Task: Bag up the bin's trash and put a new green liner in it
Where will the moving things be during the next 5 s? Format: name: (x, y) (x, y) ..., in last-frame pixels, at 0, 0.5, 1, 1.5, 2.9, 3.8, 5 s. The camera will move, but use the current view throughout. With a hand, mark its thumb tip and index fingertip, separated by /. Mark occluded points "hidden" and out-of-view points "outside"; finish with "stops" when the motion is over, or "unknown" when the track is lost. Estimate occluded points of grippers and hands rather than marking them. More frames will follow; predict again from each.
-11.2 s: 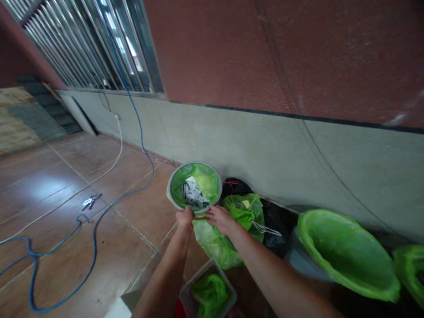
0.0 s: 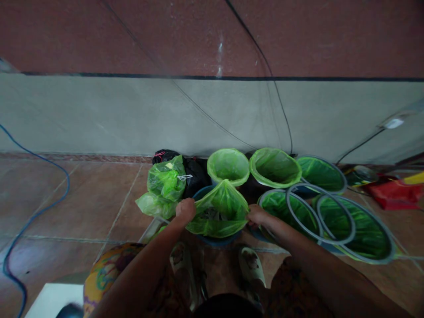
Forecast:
green drawstring bag of trash: (218, 211) (217, 214) (216, 213) (219, 215) (214, 216) (223, 220) (220, 217)
right hand: (246, 220)/(245, 221) (257, 211)/(265, 213) (266, 212)/(268, 212) (254, 208)/(251, 205) (246, 196)/(245, 192) (223, 195)/(225, 204) (242, 180)/(236, 187)

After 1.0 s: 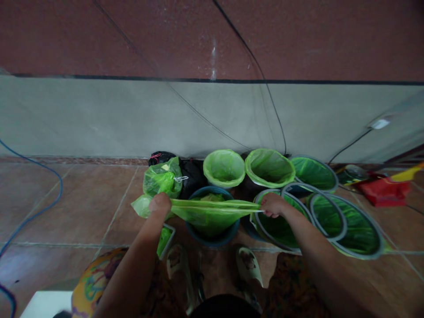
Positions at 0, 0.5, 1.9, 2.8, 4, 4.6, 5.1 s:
green drawstring bag of trash: (213, 215) (215, 217) (210, 218) (219, 221) (216, 218) (217, 216) (213, 220)
left hand: (164, 202)/(165, 203) (218, 205)/(221, 188) (173, 202)/(175, 206) (224, 194)/(224, 188) (212, 195)/(215, 200) (232, 209)/(231, 216) (214, 197)/(217, 205)
right hand: (261, 212)/(263, 212) (249, 208)/(247, 206) (241, 197)/(240, 193) (218, 196)/(220, 205) (236, 181)/(231, 188) (231, 178)/(229, 181) (233, 213)/(239, 217)

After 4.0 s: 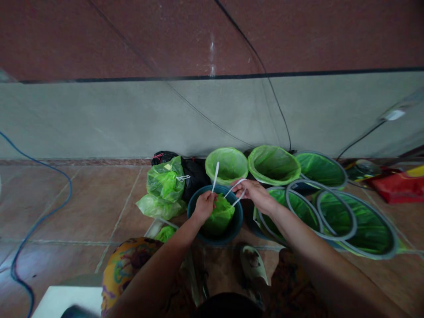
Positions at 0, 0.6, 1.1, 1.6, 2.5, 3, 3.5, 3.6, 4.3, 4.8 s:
left hand: (213, 194)/(217, 198) (234, 207)/(233, 215) (216, 196)/(218, 204) (211, 191)/(217, 194) (222, 198)/(222, 207) (221, 205)/(224, 206) (223, 204)/(228, 204) (223, 202)/(227, 204) (214, 199)/(213, 206) (226, 204)/(224, 199)
right hand: (238, 180)/(232, 187) (232, 177)/(230, 179) (235, 212)/(241, 216) (237, 202)/(240, 210) (227, 199)/(224, 196) (230, 205)/(227, 209) (226, 205)/(219, 206) (226, 208)/(220, 207) (241, 201)/(240, 206) (226, 198)/(228, 205)

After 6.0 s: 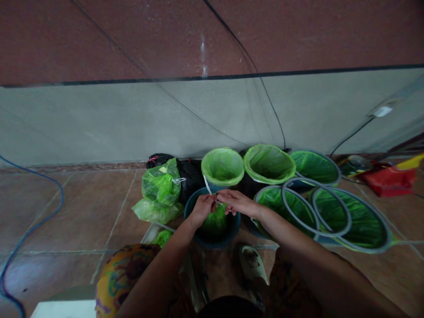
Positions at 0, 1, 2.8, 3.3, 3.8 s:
green drawstring bag of trash: (215, 222) (216, 221) (209, 212) (158, 158) (162, 169)
left hand: (216, 195)/(217, 205) (218, 204)/(222, 204) (209, 195)/(210, 197) (146, 169)/(145, 157) unknown
right hand: (217, 198)/(214, 199) (223, 198)/(220, 201) (217, 216)/(213, 209) (174, 165)/(176, 155) (158, 172)/(160, 159)

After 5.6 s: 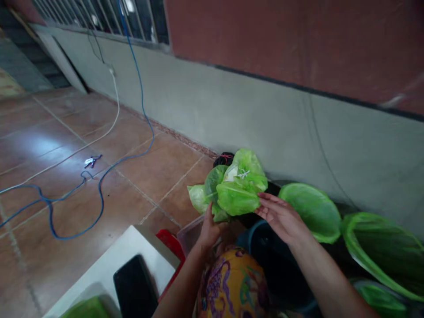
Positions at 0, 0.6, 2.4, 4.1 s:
new empty green liner: (237, 198) outside outside outside
right hand: (260, 201)/(259, 197) outside outside unknown

